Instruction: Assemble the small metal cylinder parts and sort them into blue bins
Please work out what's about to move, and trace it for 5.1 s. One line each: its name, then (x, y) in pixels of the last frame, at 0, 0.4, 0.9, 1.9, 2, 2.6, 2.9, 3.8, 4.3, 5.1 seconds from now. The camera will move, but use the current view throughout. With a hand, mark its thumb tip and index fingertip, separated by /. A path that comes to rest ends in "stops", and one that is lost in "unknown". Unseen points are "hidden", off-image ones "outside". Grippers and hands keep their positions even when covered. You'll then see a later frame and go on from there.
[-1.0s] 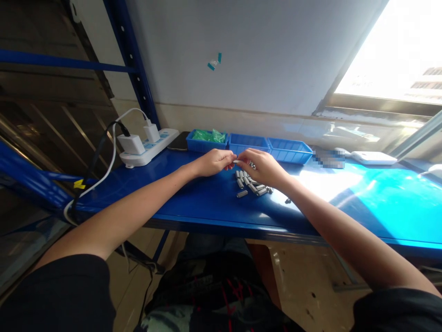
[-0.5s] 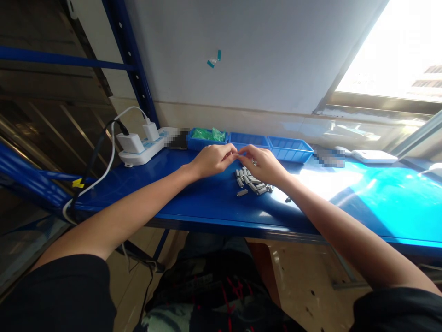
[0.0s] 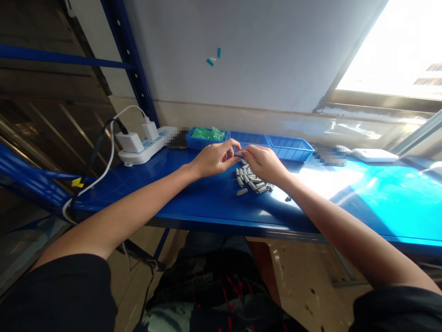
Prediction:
small metal cylinder: hidden hidden hidden (237, 166) (239, 162) (240, 158) (239, 154) stops
left hand: (240, 160)/(239, 151) (237, 151)/(233, 161) (238, 156)/(239, 151) (236, 167)/(234, 168) (237, 162)/(233, 166) (240, 161)/(238, 157) (237, 158)/(236, 156) (237, 154)/(235, 158) (240, 158)/(239, 152) (240, 157)/(239, 155)
right hand: (243, 153)/(244, 162) (239, 160)/(238, 154) (242, 154)/(242, 157) (258, 144)/(258, 146) (243, 159)/(243, 154) (244, 154)/(244, 160) (241, 155)/(243, 159) (238, 160)/(238, 152) (244, 151)/(246, 163) (242, 154)/(246, 164)

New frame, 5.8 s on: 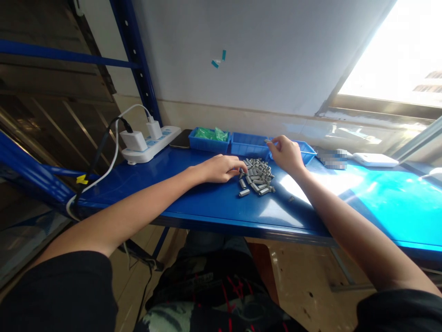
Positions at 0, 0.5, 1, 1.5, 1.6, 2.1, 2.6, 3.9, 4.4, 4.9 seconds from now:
small metal cylinder: hidden (242, 171) (240, 157) (261, 149) (261, 149) (257, 151) (251, 153) stops
small metal screw: (290, 199) (290, 199) (290, 199) (266, 174) (262, 169) (244, 151) (250, 153) hidden hidden hidden
left hand: (239, 174)/(247, 174) (237, 174)/(238, 174) (242, 162)/(238, 160) (298, 208)/(298, 200) (293, 203)/(292, 204) (246, 156)/(246, 149) (250, 157)/(249, 153) (248, 158)/(250, 152) (250, 150)/(246, 154) (252, 155)/(251, 149)
right hand: (268, 143)/(270, 144) (260, 149)/(259, 150) (242, 164)/(240, 162) (260, 150)/(262, 150) (261, 149)/(262, 149) (259, 147)/(258, 155) (251, 153)/(252, 160) (250, 153)/(255, 164) (249, 158)/(246, 149) (254, 148)/(254, 156)

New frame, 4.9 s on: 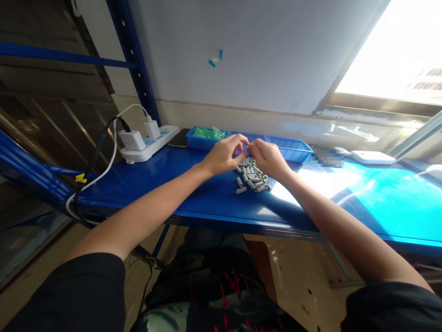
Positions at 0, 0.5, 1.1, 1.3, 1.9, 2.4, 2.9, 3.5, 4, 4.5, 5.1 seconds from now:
small metal cylinder: (247, 149) (245, 149) (291, 139) hidden hidden hidden hidden hidden hidden hidden hidden
small metal cylinder: hidden hidden hidden (239, 159) (245, 150) (246, 148) (244, 147) (245, 146) (245, 146) (246, 145) (268, 143)
left hand: (248, 153)/(248, 147) (248, 145)/(243, 152) (238, 172)/(236, 170) (238, 160)/(238, 161) (243, 151)/(244, 150) (244, 146)/(244, 151) (245, 150)/(245, 148) (247, 151)/(247, 146) (246, 147)/(245, 146) (243, 146)/(243, 150) (237, 168)/(236, 164)
right hand: (250, 146)/(251, 155) (247, 152)/(245, 149) (289, 137)/(292, 142) (269, 140)/(269, 142) (246, 151)/(247, 155) (245, 155)/(245, 146) (248, 148)/(247, 152) (250, 146)/(250, 153) (248, 149)/(248, 150) (248, 149)/(248, 149) (268, 143)/(270, 144)

